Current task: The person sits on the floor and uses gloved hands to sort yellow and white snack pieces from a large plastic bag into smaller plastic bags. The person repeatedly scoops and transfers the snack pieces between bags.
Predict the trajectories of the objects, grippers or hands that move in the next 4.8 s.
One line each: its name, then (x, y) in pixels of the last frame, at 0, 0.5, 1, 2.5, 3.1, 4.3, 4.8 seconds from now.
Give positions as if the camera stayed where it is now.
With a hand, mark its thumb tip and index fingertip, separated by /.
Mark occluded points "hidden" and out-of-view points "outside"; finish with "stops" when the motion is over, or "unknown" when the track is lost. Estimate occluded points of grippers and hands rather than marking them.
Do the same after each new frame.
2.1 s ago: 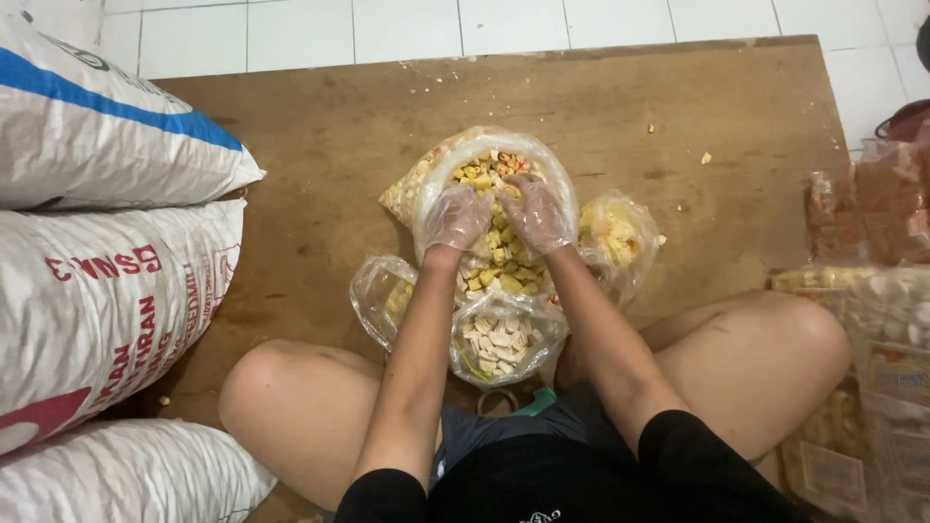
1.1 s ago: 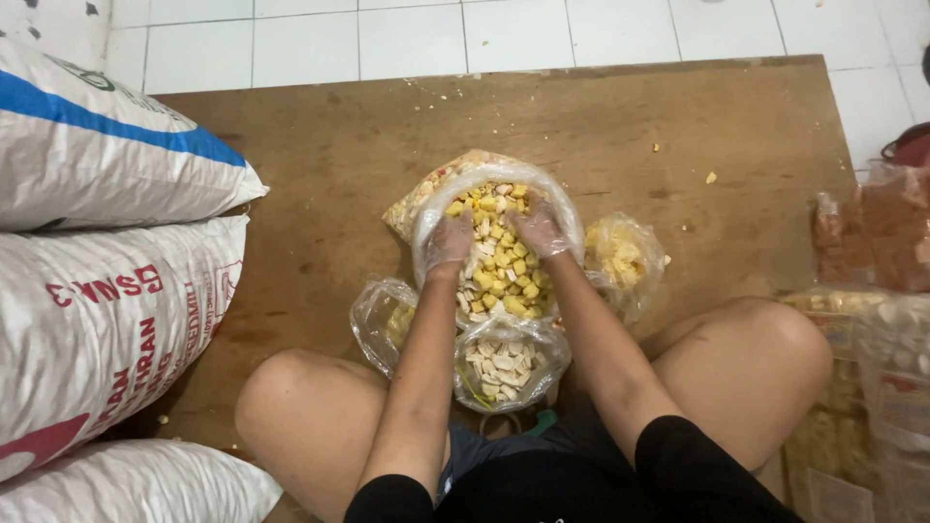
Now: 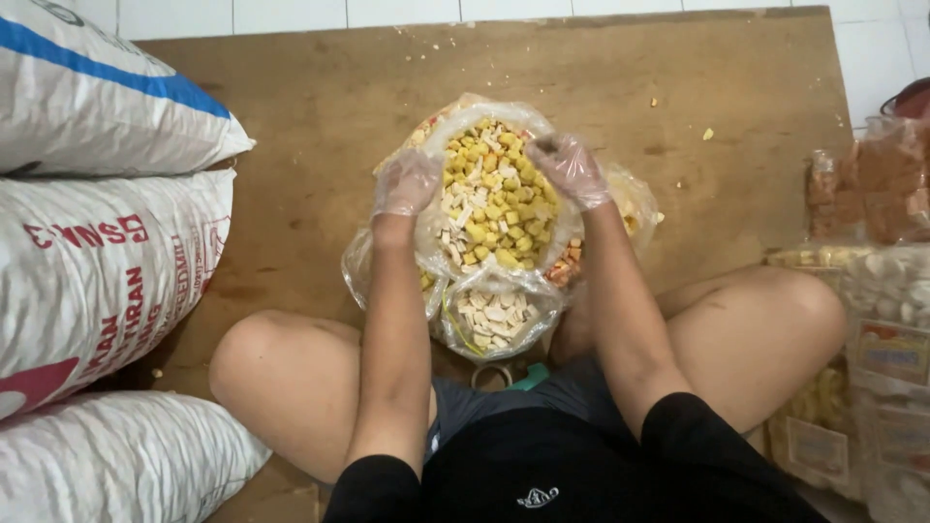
left hand: (444, 173)/(428, 182) (463, 215)/(461, 220) (462, 219)/(463, 226) (466, 237)/(468, 240) (429, 264)/(431, 266) (456, 253)/(457, 243) (484, 289)/(475, 287)
right hand: (521, 154)/(525, 149) (504, 223)/(504, 203) (516, 206)/(506, 209) (491, 297)/(485, 287) (505, 322)/(495, 307) (451, 264)/(455, 229) (518, 219)/(520, 202)

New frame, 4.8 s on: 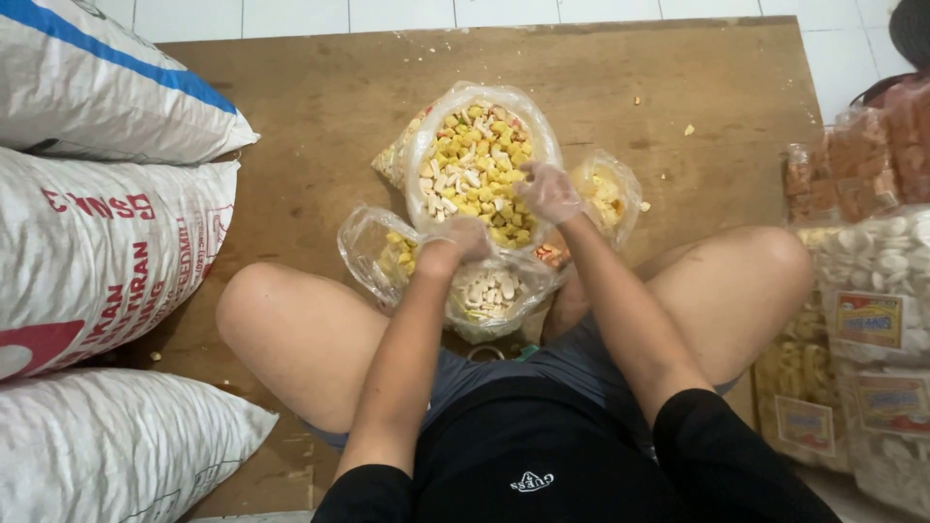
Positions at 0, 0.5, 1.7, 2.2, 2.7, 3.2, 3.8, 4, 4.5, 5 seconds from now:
left hand: (479, 256)/(470, 258) (453, 209)/(452, 208) (472, 204)/(469, 200) (458, 250)/(453, 249) (460, 214)/(463, 219) (471, 212)/(471, 207) (471, 219)/(464, 224) (469, 225)/(467, 230) (468, 227)/(466, 233) (463, 213)/(465, 220)
right hand: (510, 190)/(512, 175) (494, 219)/(495, 214) (495, 182)/(499, 173) (495, 221)/(491, 213) (504, 227)/(509, 204) (521, 224)/(520, 212) (495, 197)/(504, 184) (499, 199)/(502, 187) (503, 200)/(507, 188) (510, 195)/(514, 181)

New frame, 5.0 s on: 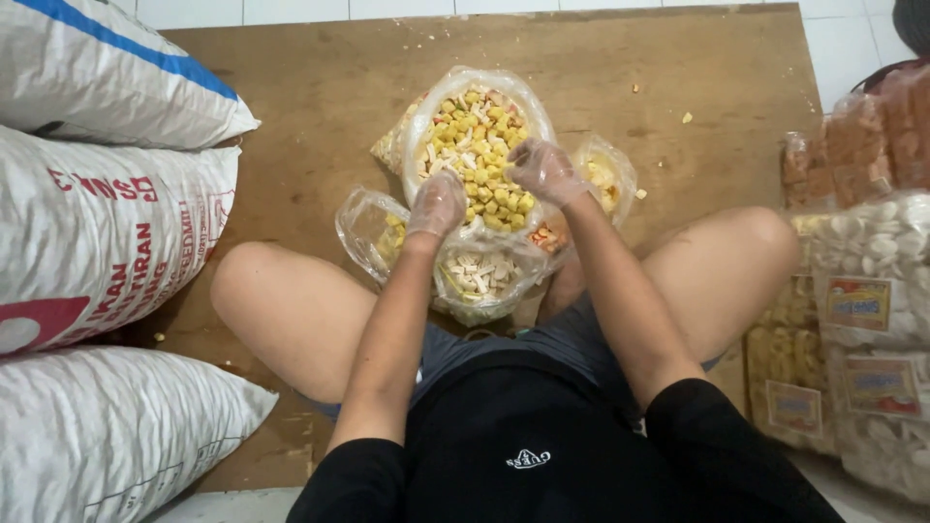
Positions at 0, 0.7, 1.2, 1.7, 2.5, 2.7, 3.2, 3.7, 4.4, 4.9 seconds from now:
small clear bag of yellow cube snacks: (376, 235) (376, 235) (385, 233) (392, 237) (394, 230) (386, 225) (386, 221) (380, 216) stops
left hand: (460, 196)/(462, 203) (464, 172)/(457, 167) (403, 194)/(401, 197) (363, 185)/(369, 194) (393, 176)/(395, 189) (377, 175)/(376, 182) (410, 183)/(403, 189) (429, 221)/(414, 222) (476, 229)/(461, 235) (477, 224)/(464, 227)
right hand: (505, 177)/(510, 164) (513, 165)/(519, 147) (489, 184)/(498, 174) (432, 213)/(430, 199) (493, 219)/(502, 199) (495, 219)/(504, 201) (492, 219)/(504, 201) (493, 220)/(501, 196) (471, 227)/(475, 208) (471, 226)/(470, 212)

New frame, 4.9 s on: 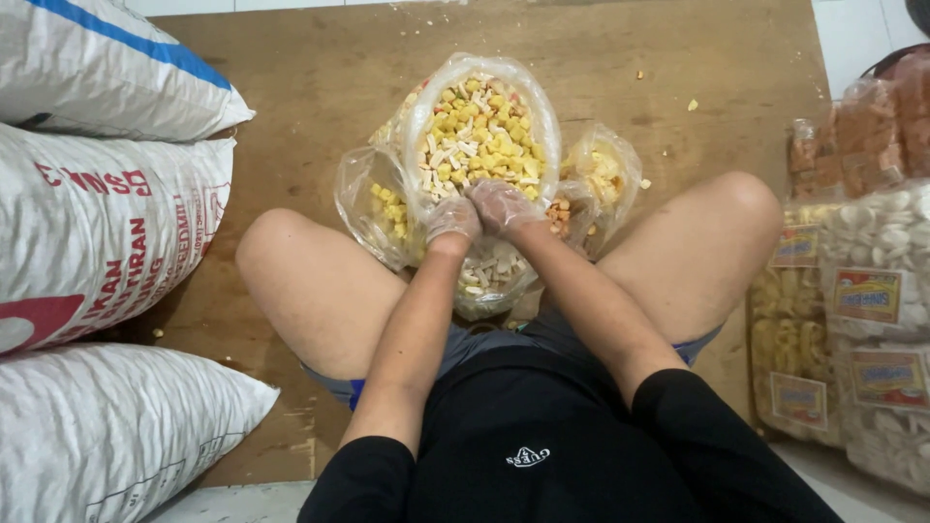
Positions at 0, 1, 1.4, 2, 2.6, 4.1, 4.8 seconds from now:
left hand: (480, 213)/(466, 217) (456, 196)/(445, 192) (466, 202)/(457, 194) (467, 200)/(464, 183) (465, 184)/(463, 182) (473, 238)/(469, 239) (460, 206)/(457, 205)
right hand: (474, 215)/(473, 202) (489, 178)/(497, 171) (491, 179)/(497, 174) (494, 175)/(500, 169) (494, 172)/(500, 167) (504, 165)/(511, 163) (530, 195)/(524, 198)

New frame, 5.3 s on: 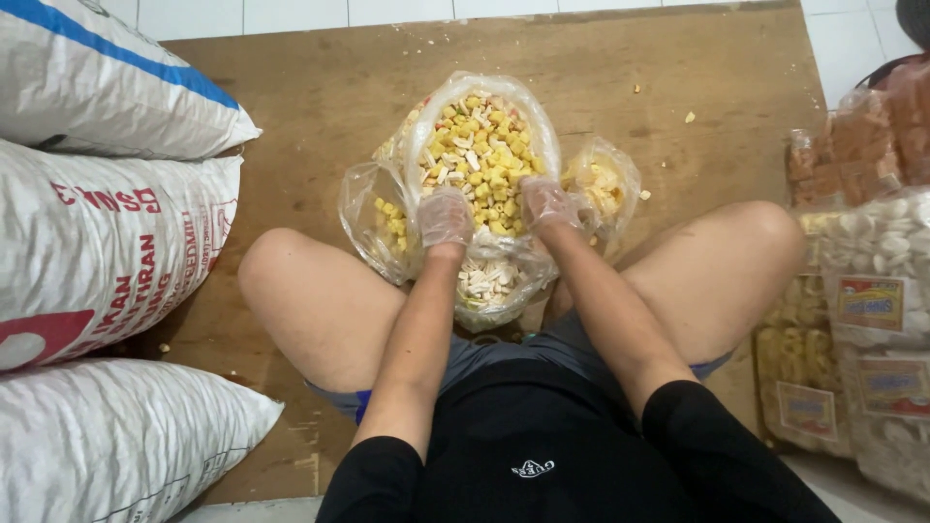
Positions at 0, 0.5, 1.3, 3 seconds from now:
left hand: (455, 212)/(455, 217) (479, 213)/(480, 215) (456, 223)/(456, 226) (500, 261)/(491, 263)
right hand: (526, 215)/(522, 206) (512, 192)/(508, 187) (493, 230)/(495, 227) (473, 203)/(471, 193)

